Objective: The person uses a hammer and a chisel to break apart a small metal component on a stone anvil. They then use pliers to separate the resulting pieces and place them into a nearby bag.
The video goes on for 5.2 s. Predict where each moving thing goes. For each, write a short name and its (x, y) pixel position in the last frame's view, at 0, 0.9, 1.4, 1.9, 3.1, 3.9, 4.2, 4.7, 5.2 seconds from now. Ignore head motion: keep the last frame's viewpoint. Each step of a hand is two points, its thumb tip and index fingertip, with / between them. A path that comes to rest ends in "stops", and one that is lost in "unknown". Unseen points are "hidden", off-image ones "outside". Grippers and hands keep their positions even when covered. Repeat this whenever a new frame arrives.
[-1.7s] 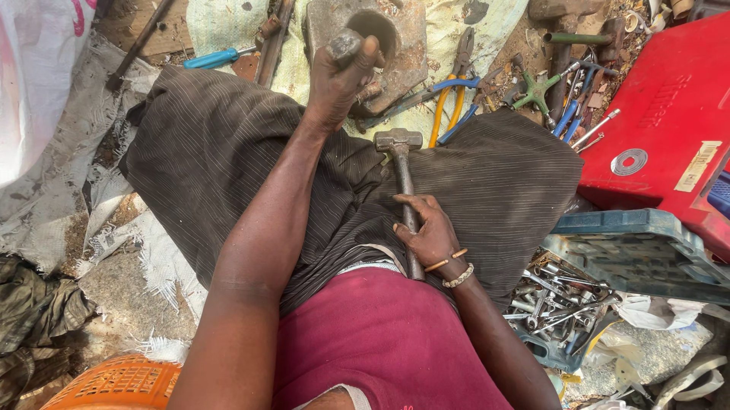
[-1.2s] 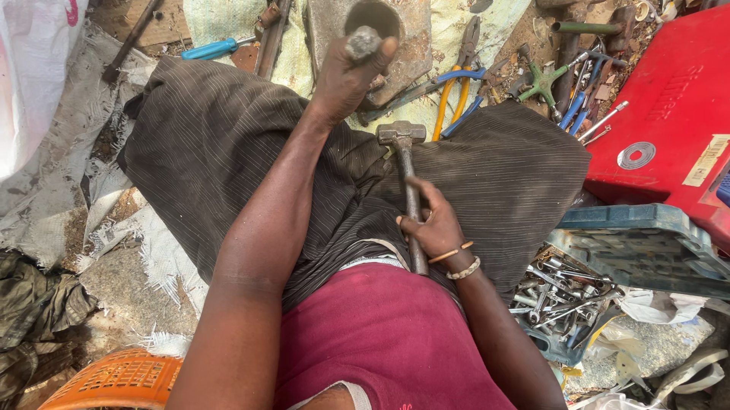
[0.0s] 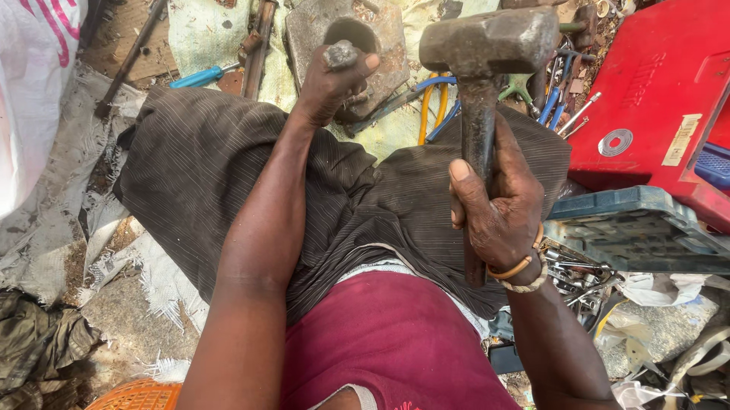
steel sledge hammer: (479, 114) (477, 135) (454, 81) (556, 52) (413, 124) (391, 118) (391, 115) (391, 115) (649, 111)
grey chisel with mushroomed head: (340, 58) (353, 67) (361, 65) (356, 63) (360, 100) (307, 36) (325, 46) (343, 61) (352, 65)
left hand: (372, 66)/(367, 55) (382, 72)/(369, 88) (387, 75)/(370, 87) (380, 80)/(370, 89) (384, 89)/(384, 83) (342, 44)/(335, 59) (356, 52)/(350, 57) (372, 67)/(359, 86) (378, 72)/(360, 89)
right hand: (456, 167)/(487, 109) (454, 183)/(484, 130) (439, 149)/(479, 83) (491, 145)/(557, 77) (416, 149)/(434, 99) (381, 143)/(397, 113) (381, 139)/(398, 106) (381, 137)/(397, 103) (488, 103)/(557, 66)

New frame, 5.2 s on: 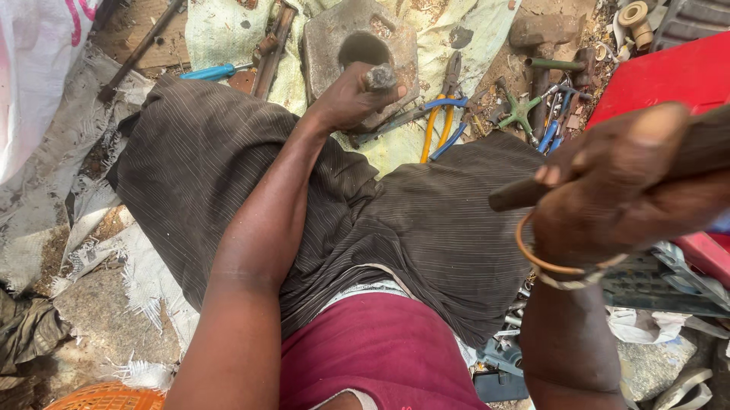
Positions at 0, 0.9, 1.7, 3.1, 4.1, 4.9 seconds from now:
steel sledge hammer: (684, 148) (408, 133) (455, 135) (426, 119) (442, 111) (442, 155)
grey chisel with mushroomed head: (379, 80) (336, 47) (355, 58) (366, 72) hidden (356, 50)
left hand: (403, 89)/(383, 103) (372, 57)/(360, 74) (383, 67)/(379, 70) (402, 90)/(395, 97) (410, 83)/(400, 87) (389, 65)/(377, 46)
right hand: (527, 128)/(599, 99) (395, 157)/(411, 128) (434, 159)/(459, 122) (437, 167)/(457, 120) (437, 146)/(466, 108) (425, 166)/(434, 145)

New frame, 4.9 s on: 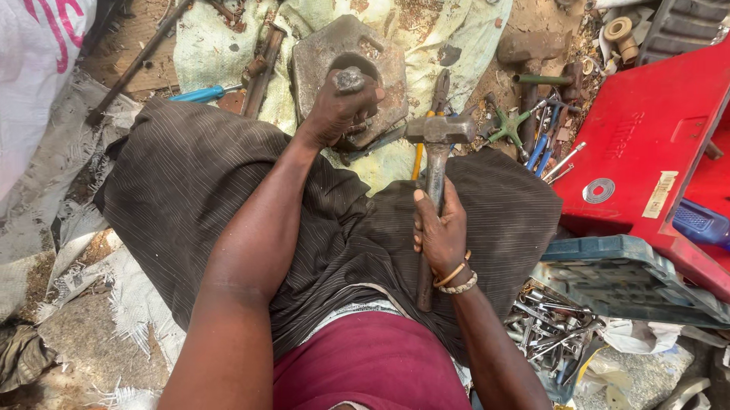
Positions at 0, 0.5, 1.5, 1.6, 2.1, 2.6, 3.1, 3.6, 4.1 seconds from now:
steel sledge hammer: (435, 182) (468, 167) (455, 157) (611, 120) (489, 169) (496, 226) (491, 217) (446, 142) (447, 141)
grey chisel with mushroomed head: (349, 82) (372, 95) (376, 123) (369, 114) (373, 96) (358, 90) (376, 98) (386, 100) (383, 89)
left hand: (381, 97)/(370, 77) (398, 106)/(378, 116) (402, 122)/(383, 134) (397, 128)/(375, 139) (394, 108)/(386, 111) (391, 102)/(381, 101) (404, 108)/(393, 114) (411, 120)/(402, 121) (404, 115)/(401, 113)
right hand: (418, 194)/(426, 172) (447, 194)/(465, 162) (450, 183)/(479, 137) (507, 188)/(543, 149) (465, 219)/(483, 181) (477, 244)/(480, 218) (470, 239)/(481, 207) (448, 174)/(469, 144) (439, 184)/(464, 144)

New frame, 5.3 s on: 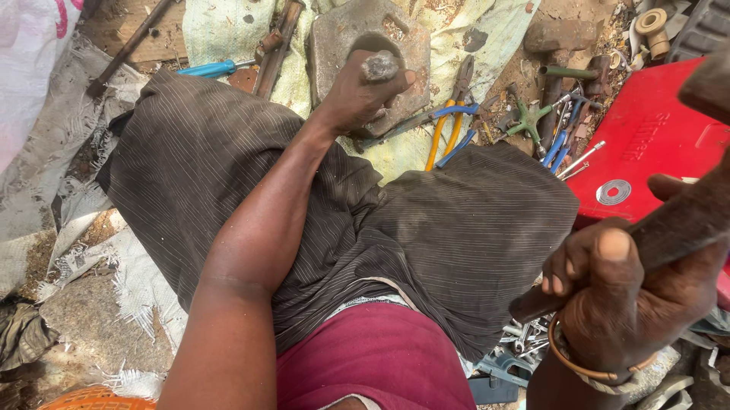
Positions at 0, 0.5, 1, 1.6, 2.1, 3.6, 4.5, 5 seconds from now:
steel sledge hammer: (690, 216) (630, 206) (622, 203) (643, 207) (608, 137) (417, 203) (405, 193) (406, 194)
grey chisel with mushroomed head: (380, 68) (385, 80) (380, 81) (387, 83) (387, 83) (215, 37) (218, 42) (218, 42)
long rusty flat chisel: (277, 50) (277, 50) (277, 50) (277, 50) (277, 50) (277, 50) (293, 39) outside
left hand: (412, 80)/(398, 91) (416, 90)/(405, 98) (412, 93)/(398, 103) (415, 97)/(395, 109) (414, 99)/(392, 111) (277, 20)/(267, 11) (279, 59)/(264, 41) outside
right hand: (604, 229)/(639, 194) (566, 233)/(601, 191) (556, 230)/(587, 192) (573, 216)/(613, 179) (491, 167)/(533, 128) (403, 197)/(404, 190) (389, 189)/(394, 188) (390, 191)/(396, 190)

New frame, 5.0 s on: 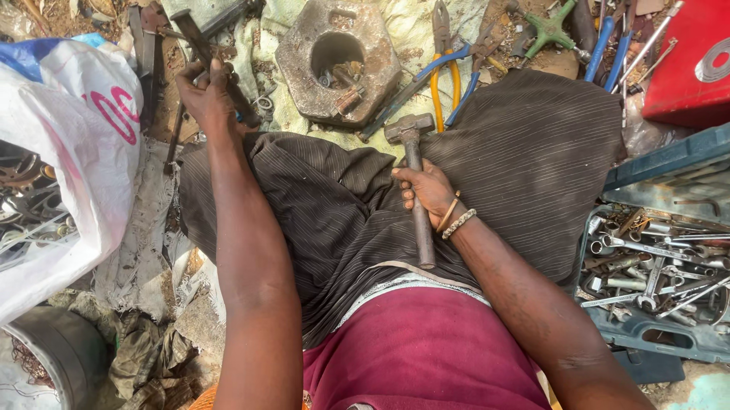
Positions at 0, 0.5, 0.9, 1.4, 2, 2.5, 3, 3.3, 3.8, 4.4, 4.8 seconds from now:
steel sledge hammer: (415, 169) (422, 164) (436, 204) (443, 201) (508, 113) (498, 146) (551, 139) (467, 155) (462, 153) (466, 162) (463, 154)
long rusty flat chisel: (216, 68) (206, 80) (437, 113) (441, 105) (434, 83) (434, 83) (447, 82) (348, 84) (355, 88) (441, 111) (433, 100)
small rusty metal component: (350, 100) (350, 100) (350, 100) (350, 100) (350, 100) (350, 100) (350, 100) (347, 94) (352, 102) (282, 120) (282, 120)
left hand: (221, 69)/(206, 70) (197, 63)/(186, 60) (453, 106)/(425, 116) (443, 104)/(421, 108) (417, 69)/(404, 89) (415, 69)/(406, 99) (417, 69)/(405, 93) (347, 78)/(342, 80) (347, 96)/(343, 90) (425, 106)/(404, 110) (410, 88)/(396, 106)
right hand: (395, 172)/(404, 168) (401, 170)/(410, 163) (411, 175)/(418, 170) (419, 176)/(423, 166) (482, 158)/(513, 127) (467, 193)/(492, 146) (488, 183)/(535, 131) (452, 169)/(459, 151) (447, 164)/(454, 145) stops

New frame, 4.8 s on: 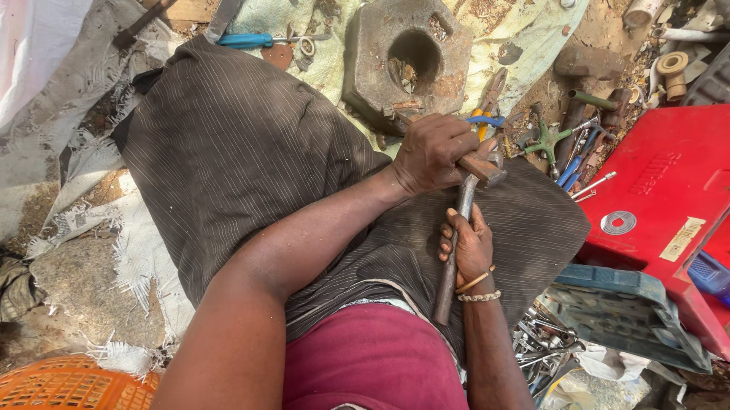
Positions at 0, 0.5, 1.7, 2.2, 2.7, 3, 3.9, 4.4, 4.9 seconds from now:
steel sledge hammer: (463, 213) (685, 357) (641, 287) (676, 319) (480, 231) (471, 226) outside (628, 247) (608, 241)
long rusty flat chisel: (453, 149) (456, 138) (453, 132) (455, 125) (455, 141) (463, 151) (450, 112) (460, 129) (453, 162)
left hand: (490, 149)/(463, 152) (489, 132)/(462, 142) (481, 121)/(455, 140) (495, 108)/(465, 123) (494, 134)/(465, 139) (500, 151)/(472, 148) (497, 110)/(463, 120) (505, 132)/(487, 121) (493, 158)/(466, 164)
right hand: (449, 210)/(453, 205) (575, 283)/(622, 266) (551, 275)/(602, 260) (528, 247)/(562, 221) (468, 235)/(471, 219) (460, 227)/(461, 217) (682, 275)/(725, 258) (577, 265)/(604, 234) (559, 259)/(580, 228)

